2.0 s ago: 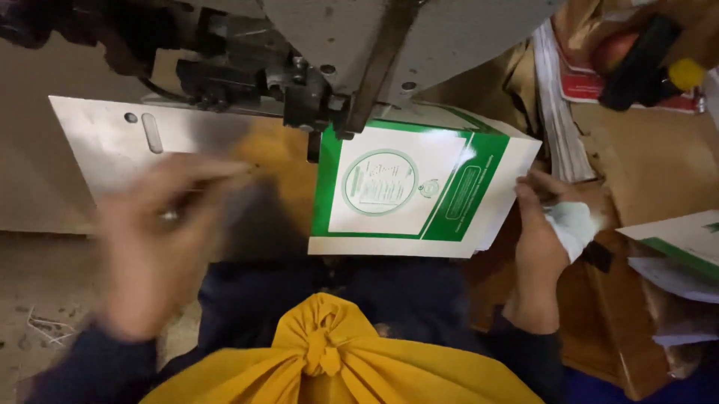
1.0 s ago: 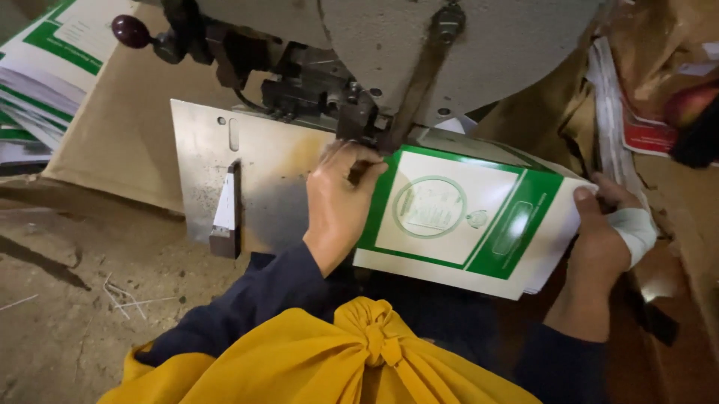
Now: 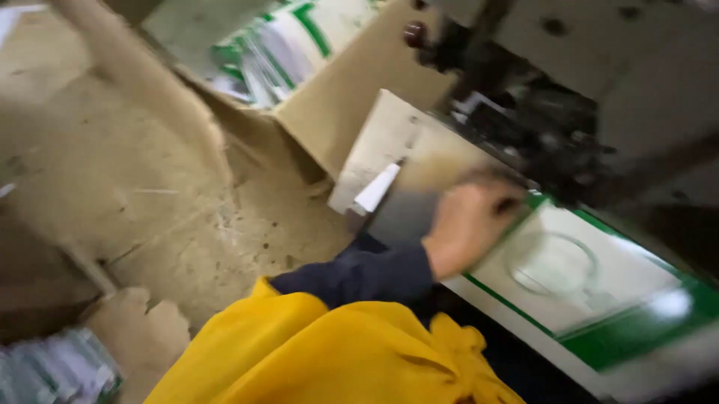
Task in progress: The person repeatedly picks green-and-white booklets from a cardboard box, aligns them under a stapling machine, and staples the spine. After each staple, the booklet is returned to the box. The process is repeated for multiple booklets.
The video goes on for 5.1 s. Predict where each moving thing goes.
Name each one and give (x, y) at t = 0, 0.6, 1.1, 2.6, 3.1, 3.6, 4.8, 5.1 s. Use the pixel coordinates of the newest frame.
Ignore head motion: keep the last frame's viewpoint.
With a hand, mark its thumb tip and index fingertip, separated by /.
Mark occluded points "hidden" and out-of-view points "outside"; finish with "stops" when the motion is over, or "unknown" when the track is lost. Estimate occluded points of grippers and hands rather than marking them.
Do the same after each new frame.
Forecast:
green-and-white booklet: (590, 286) (488, 224) (483, 219) (441, 282) (396, 226) outside (311, 30) (311, 30)
left hand: (525, 211)/(526, 201) (417, 135)/(436, 117) (424, 143)/(438, 125) (388, 357)/(420, 299) unknown
right hand: (673, 267)/(674, 252) (629, 241)/(631, 235) (632, 229)/(630, 232) unknown

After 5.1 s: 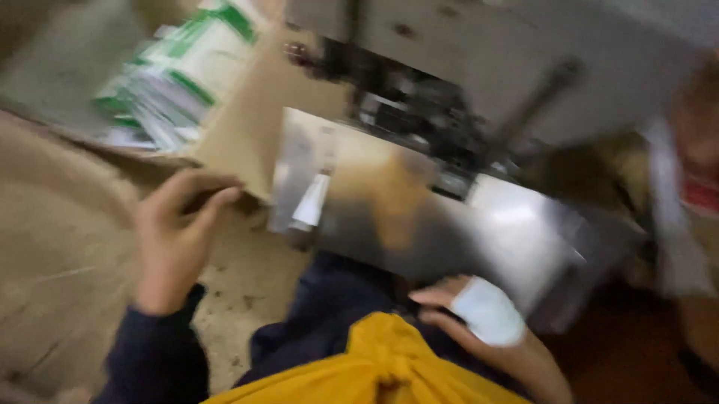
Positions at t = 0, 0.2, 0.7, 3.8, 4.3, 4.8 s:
left hand: (236, 185)/(234, 180) (150, 145)/(149, 142) (170, 66)/(155, 69) (346, 198)/(349, 186) (370, 218)/(365, 209) (377, 219)/(377, 210)
right hand: (427, 321)/(414, 303) (425, 305)/(412, 288) (422, 287)/(410, 270) unknown

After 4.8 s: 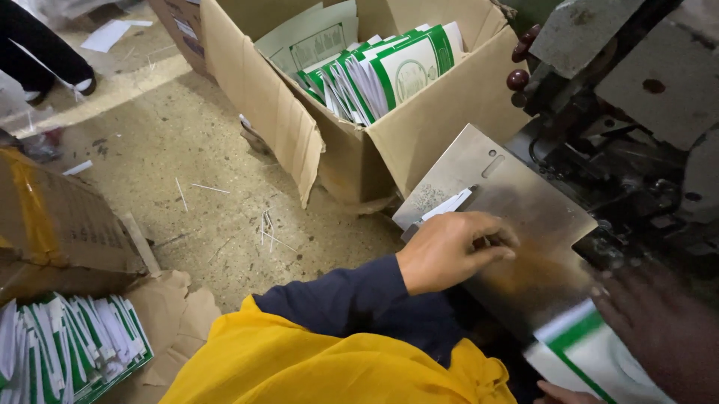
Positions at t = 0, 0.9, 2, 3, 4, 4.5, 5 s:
green-and-white booklet: (601, 365) (671, 350) (577, 281) (561, 256) (563, 253) (562, 252) (621, 300)
left hand: (509, 254)/(511, 246) (613, 259)/(621, 248) (520, 198)/(529, 188) (521, 163)/(535, 162) (516, 161)/(531, 160) (522, 172)/(535, 164) (558, 238)/(570, 226)
right hand: (649, 328)/(629, 298) outside outside (716, 313)/(718, 299) (718, 325)/outside (694, 286)/(700, 281) outside

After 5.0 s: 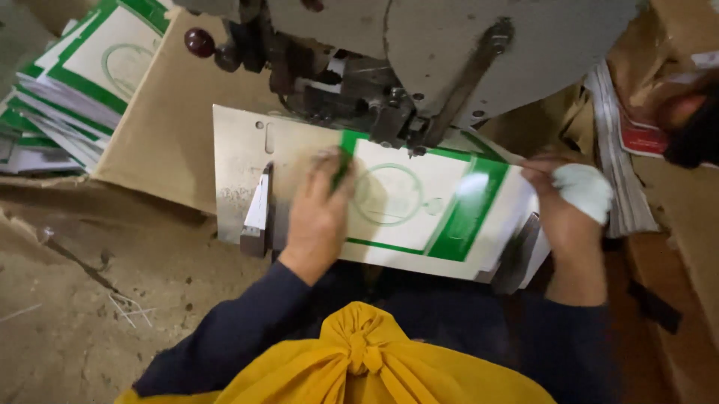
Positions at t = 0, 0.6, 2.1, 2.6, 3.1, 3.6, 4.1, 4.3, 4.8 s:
green-and-white booklet: (421, 204) (425, 209) (200, 305) (2, 247) (129, 59) (112, 43) stops
green-and-white booklet: hidden hidden hidden hidden (450, 218) (476, 213) (481, 208) (472, 210) (359, 192)
left hand: (349, 182)/(351, 167) (354, 182)/(344, 149) outside outside (77, 93)/(46, 84) (300, 169)/(309, 154) (410, 159)/(402, 153) (393, 162)/(390, 154) (259, 151)/(261, 138)
right hand: (524, 169)/(520, 162) (458, 159)/(458, 151) (298, 290)/(268, 274) (320, 274)/(315, 278) (316, 312)/(314, 307) (538, 208)/(537, 195) (581, 174)/(590, 161) (573, 177)/(576, 160) (473, 154)/(467, 148)

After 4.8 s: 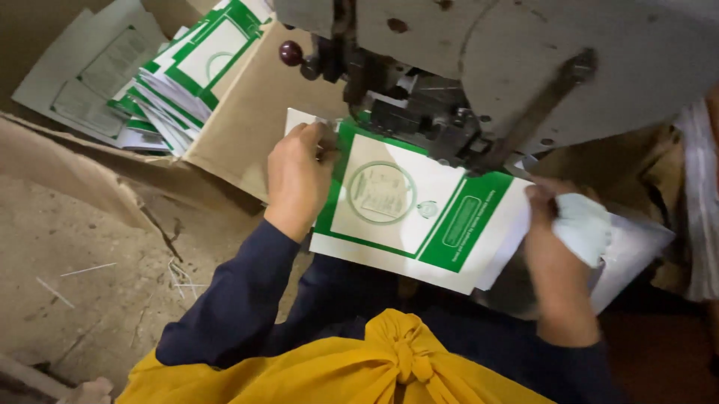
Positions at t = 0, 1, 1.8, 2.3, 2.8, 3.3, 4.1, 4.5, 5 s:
green-and-white booklet: (416, 210) (423, 206) (422, 209) (486, 229) (480, 233) (420, 219) outside (214, 63) (216, 82)
green-and-white booklet: hidden hidden hidden hidden hidden hidden (482, 266) (482, 266) (517, 242)
left hand: (328, 157)/(332, 146) (350, 151)/(359, 125) (351, 164)/(350, 129) (416, 196)/(420, 177) (411, 186)/(401, 153) (352, 266)/(336, 257) outside (190, 99)/(142, 75) (421, 188)/(430, 171)
right hand: (541, 190)/(534, 183) (539, 204)/(568, 186) (528, 183)/(520, 173) (550, 189)/(542, 181) (526, 195)/(525, 182) (479, 267)/(461, 245) (389, 291)/(385, 294) (434, 286)/(425, 290) (657, 221)/(655, 205)

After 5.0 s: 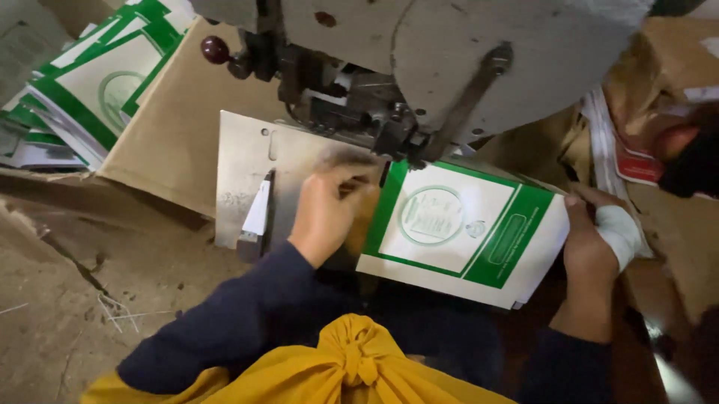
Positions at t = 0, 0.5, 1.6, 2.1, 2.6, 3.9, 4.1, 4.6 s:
green-and-white booklet: (463, 230) (488, 225) (466, 227) (470, 228) (460, 230) (370, 200) (369, 202) (367, 206)
left hand: (368, 187)/(375, 170) (401, 171)/(395, 166) (392, 176)/(394, 168) (400, 175)/(396, 171) (400, 175)/(400, 172) (291, 154)/(283, 144) (290, 153)/(287, 143) (287, 153)/(292, 128)
right hand: (576, 197)/(573, 183) (565, 191)/(566, 184) (576, 212)/(584, 199) (574, 210)/(579, 196) (584, 210)/(592, 199) (492, 200)/(491, 187) (498, 195)/(497, 184) (460, 173)/(459, 167)

